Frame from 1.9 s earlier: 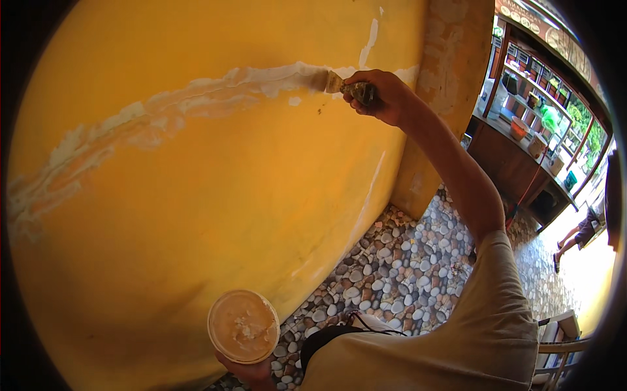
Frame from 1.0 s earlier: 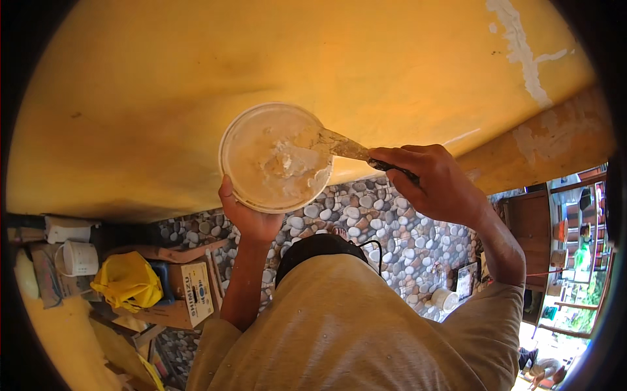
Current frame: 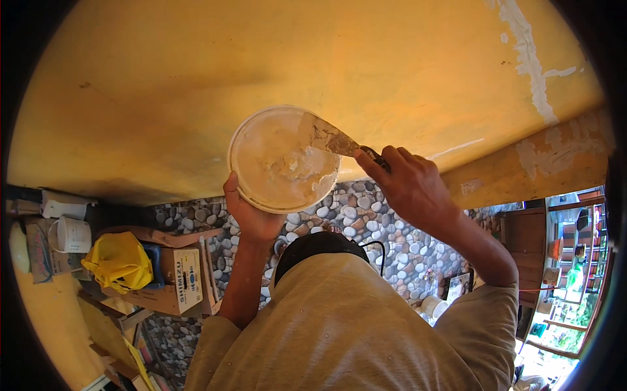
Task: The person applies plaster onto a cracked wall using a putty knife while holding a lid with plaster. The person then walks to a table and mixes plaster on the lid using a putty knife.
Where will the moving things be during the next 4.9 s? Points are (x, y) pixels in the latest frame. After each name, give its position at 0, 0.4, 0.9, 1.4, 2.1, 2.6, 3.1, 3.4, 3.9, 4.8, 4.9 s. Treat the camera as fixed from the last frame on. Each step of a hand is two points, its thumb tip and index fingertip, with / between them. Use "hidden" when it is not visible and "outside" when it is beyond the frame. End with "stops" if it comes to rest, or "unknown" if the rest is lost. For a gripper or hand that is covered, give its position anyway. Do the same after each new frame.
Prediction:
putty knife with dark handle: (354, 150) (365, 147) (363, 160) (378, 173) (514, 139) (514, 93) (487, 87) (526, 113) (537, 100) (539, 51) (546, 53)
round plastic lid with plaster: (281, 154) (281, 157) (283, 159) (296, 157) (287, 168) (280, 165) (270, 152) (278, 147) (273, 148) (257, 159) (254, 160)
right hand: (382, 174)/(363, 153) (395, 167)/(381, 150) (389, 178)/(377, 161) (397, 183)/(379, 175) (512, 149)/(510, 139) (503, 103)/(513, 99) (472, 103)/(490, 95) (529, 120)/(521, 112) (543, 103)/(538, 104) (548, 52)/(542, 56) (556, 62)/(548, 63)

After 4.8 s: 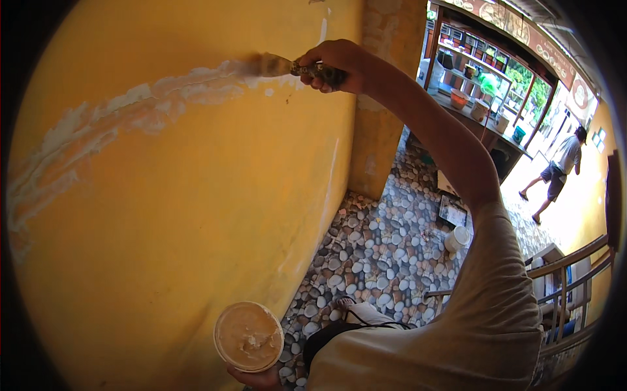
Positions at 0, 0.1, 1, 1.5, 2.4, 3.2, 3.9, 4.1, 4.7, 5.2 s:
putty knife with dark handle: (296, 68) (300, 65) (288, 129) (343, 141) (352, 126) (341, 88) (314, 72) (303, 69) (303, 105) (273, 143)
round plastic lid with plaster: (249, 336) (248, 338) (246, 329) (241, 318) (249, 312) (248, 323) (241, 330) (237, 334) (238, 338) (241, 341)
left hand: (277, 355)/(236, 357) (275, 357)/(236, 360) (226, 354)/(229, 332) (216, 338)/(226, 323) (238, 336)/(232, 315) (274, 343)/(233, 344) (262, 348)/(219, 351) (258, 353)/(216, 356) (259, 357)/(213, 367) (265, 356)/(223, 363)
right hand: (301, 59)/(301, 67) (312, 61)/(308, 69) (289, 152)/(291, 133) (345, 152)/(344, 150) (354, 131)/(358, 139) (341, 91)/(347, 95) (312, 74)/(322, 79) (299, 74)/(310, 76) (307, 129)/(312, 108) (273, 171)/(278, 146)

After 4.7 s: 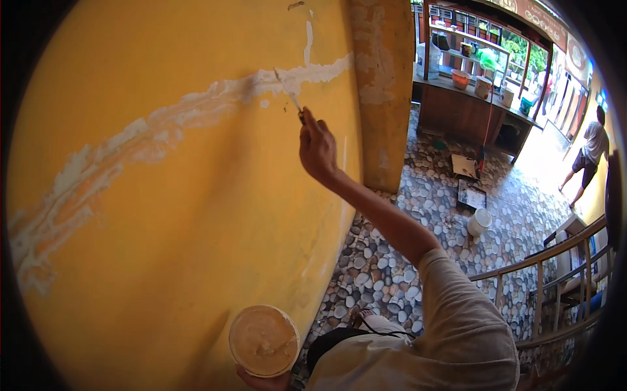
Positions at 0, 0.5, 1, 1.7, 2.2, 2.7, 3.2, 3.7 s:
putty knife with dark handle: (297, 106) (275, 147) (307, 87) (258, 84) (286, 135) (261, 142) (301, 103) (264, 91)
left hand: (286, 358)/(239, 370) (292, 356)/(248, 365) (293, 351)/(250, 357) (286, 358)/(239, 361) (283, 360)/(242, 376) (265, 357)/(232, 367) (299, 357)/(249, 360) (289, 357)/(240, 362)
right hand: (305, 129)/(306, 107) (279, 174)/(281, 149) (311, 86)/(312, 92) (272, 85)/(269, 85) (293, 158)/(294, 137) (262, 167)/(263, 143) (308, 104)/(306, 111) (258, 85)/(263, 90)

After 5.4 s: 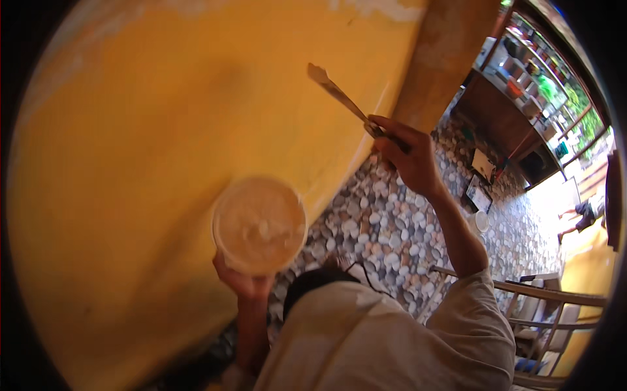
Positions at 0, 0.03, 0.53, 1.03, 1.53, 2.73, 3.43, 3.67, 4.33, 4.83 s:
putty knife with dark handle: (362, 118) (362, 130) (356, 226) (368, 230) (387, 233) (371, 239) (397, 186) (388, 103) (351, 32) (352, 9)
round plastic lid with plaster: (260, 226) (258, 220) (279, 219) (294, 217) (289, 215) (310, 193) (306, 214) (277, 232) (259, 245) (264, 236)
left hand: (218, 249)/(235, 224) (219, 244)/(237, 219) (261, 266)/(268, 234) (285, 262)/(294, 231) (282, 260)/(287, 227) (324, 232)/(325, 208) (308, 254)/(306, 228) (278, 274)/(275, 247) (262, 283)/(257, 257) (266, 276)/(261, 249)
right hand: (377, 131)/(369, 114) (377, 149)/(372, 128) (369, 244)/(363, 229) (378, 248)/(373, 232) (399, 244)/(388, 238) (375, 260)/(377, 244) (396, 209)/(401, 193) (393, 121)/(393, 108) (356, 46)/(353, 37) (352, 31)/(349, 18)

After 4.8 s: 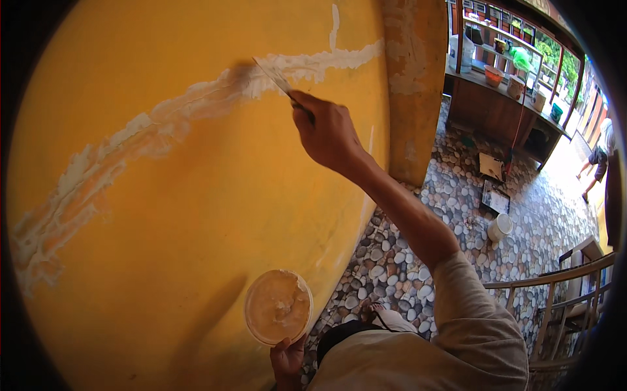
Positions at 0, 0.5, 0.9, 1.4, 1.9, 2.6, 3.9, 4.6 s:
putty knife with dark handle: (288, 92) (283, 90) (314, 86) (297, 103) (278, 158) (280, 85) (254, 126) (323, 74)
right hand: (295, 115)/(290, 101) (292, 116)/(288, 104) (317, 103)/(315, 94) (307, 132)/(302, 116) (286, 174)/(282, 154) (287, 111)/(284, 98) (266, 149)/(258, 138) (324, 63)/(320, 72)

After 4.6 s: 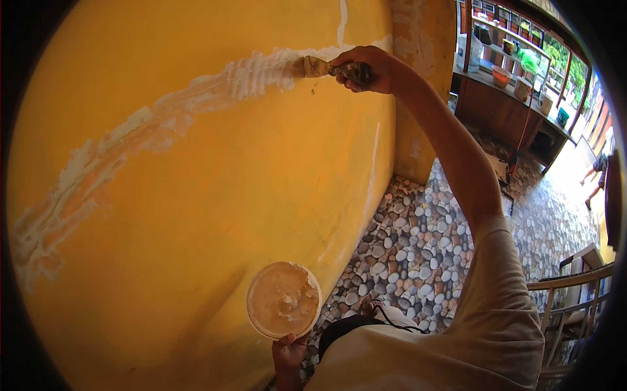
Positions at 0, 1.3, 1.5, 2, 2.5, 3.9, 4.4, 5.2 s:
putty knife with dark handle: (333, 69) (293, 133) (257, 140) (270, 159) (305, 85) (285, 99) (263, 99) (278, 83)
round plastic lid with plaster: (283, 301) (279, 306) (271, 317) (282, 320) (274, 315) (249, 346) (253, 340) (258, 338)
left hand: (288, 336)/(285, 313) (286, 340)/(281, 317) (287, 349)/(278, 327) (298, 351)/(286, 331) (287, 348)/(279, 327) (257, 377)/(251, 355) (261, 370)/(256, 353) (268, 370)/(261, 349)
right hand: (335, 58)/(330, 67) (297, 153)/(295, 129) (265, 169)/(261, 139) (276, 183)/(270, 153) (307, 76)/(301, 84) (292, 85)/(284, 94) (249, 93)/(254, 102) (273, 71)/(273, 81)

